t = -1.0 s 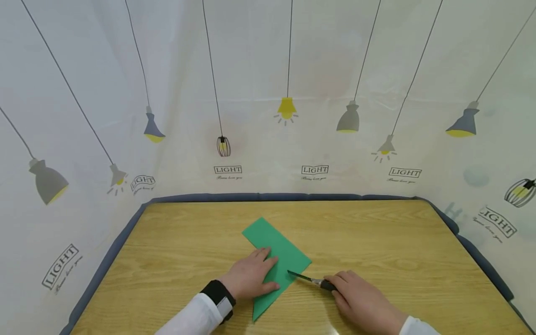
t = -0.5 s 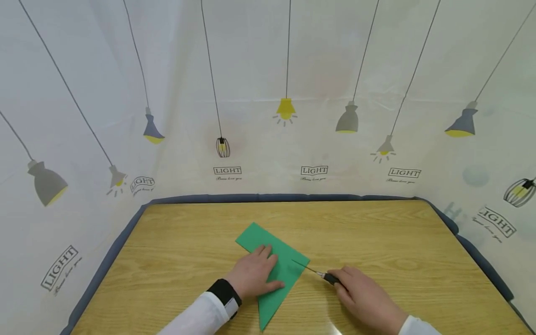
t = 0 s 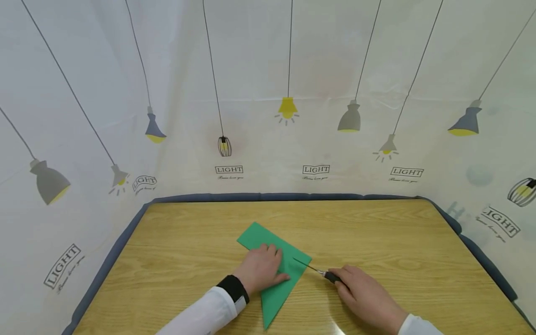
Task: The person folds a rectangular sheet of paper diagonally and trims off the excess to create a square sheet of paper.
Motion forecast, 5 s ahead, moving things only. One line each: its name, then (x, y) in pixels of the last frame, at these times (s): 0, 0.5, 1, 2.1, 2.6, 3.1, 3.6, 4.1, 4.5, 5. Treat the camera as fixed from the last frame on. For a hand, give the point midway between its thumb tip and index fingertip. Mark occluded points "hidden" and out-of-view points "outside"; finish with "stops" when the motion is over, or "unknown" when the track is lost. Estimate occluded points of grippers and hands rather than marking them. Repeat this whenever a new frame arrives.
black and orange utility knife: (332, 277) (334, 277) (335, 277) (335, 277) (334, 278) (337, 288) (334, 278) (331, 269) stops

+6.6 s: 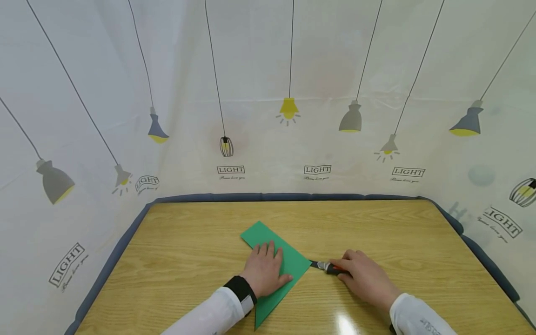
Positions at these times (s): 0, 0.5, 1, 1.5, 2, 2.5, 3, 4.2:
black and orange utility knife: (335, 269) (338, 269) (334, 274) (330, 278) (329, 278) (329, 277) (336, 273) (331, 271)
right hand: (332, 263) (335, 263) (330, 268) (325, 271) (324, 272) (325, 271) (331, 267) (327, 266)

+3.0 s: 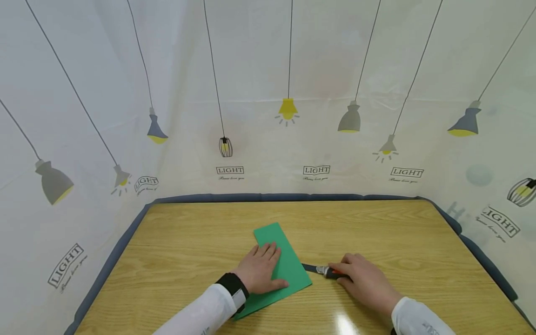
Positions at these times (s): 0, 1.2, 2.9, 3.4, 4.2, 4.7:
black and orange utility knife: (335, 273) (330, 271) (328, 263) (329, 267) (322, 270) (319, 269)
right hand: (330, 267) (326, 266) (324, 258) (325, 261) (318, 264) (316, 263)

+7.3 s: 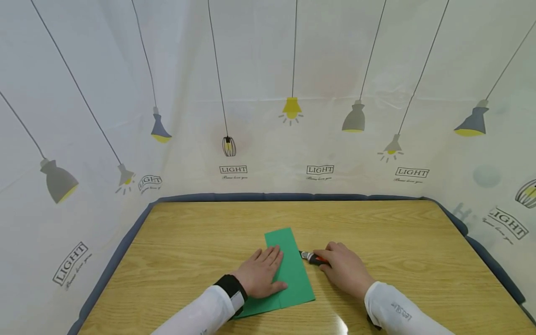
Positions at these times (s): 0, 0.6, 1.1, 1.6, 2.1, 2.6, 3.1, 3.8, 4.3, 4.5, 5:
green folded paper sheet: (283, 276) (283, 276) (284, 279) (285, 281) (287, 286) stops
black and orange utility knife: (318, 260) (326, 258) (326, 261) (320, 261) (320, 260) (329, 258) (330, 257) (321, 253) (318, 251) (319, 251) (326, 249)
right hand: (316, 255) (321, 254) (322, 257) (316, 257) (317, 256) (325, 253) (326, 253) (317, 249) (315, 248) (315, 247) (321, 244)

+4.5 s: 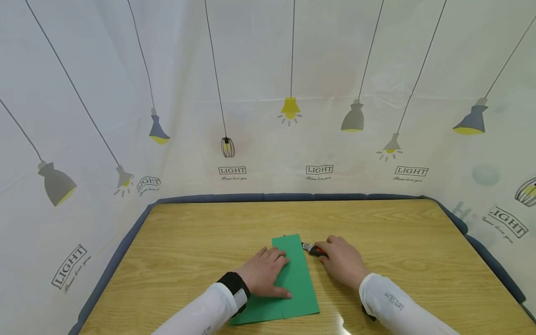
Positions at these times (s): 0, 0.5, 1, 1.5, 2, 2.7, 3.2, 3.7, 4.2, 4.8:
green folded paper sheet: (286, 284) (286, 284) (286, 284) (286, 284) (286, 284) (286, 284) (286, 284) (286, 284) (281, 304) (280, 286)
black and orange utility knife: (318, 251) (325, 249) (333, 248) (348, 246) (394, 245) (396, 247) (396, 247) (403, 252) stops
right hand: (315, 247) (321, 244) (329, 243) (343, 244) (385, 241) (388, 244) (384, 238) (306, 261) (290, 271) (292, 269)

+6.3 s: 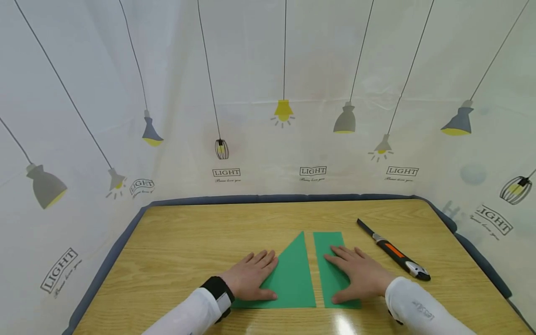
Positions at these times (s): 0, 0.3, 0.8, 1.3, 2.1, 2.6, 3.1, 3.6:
green folded paper sheet: (289, 282) (289, 282) (289, 282) (289, 282) (287, 281) (293, 276) (297, 270) (296, 264)
right hand: (324, 270) (330, 270) (325, 260) (304, 256) (296, 254) (306, 244) (304, 228) (306, 228)

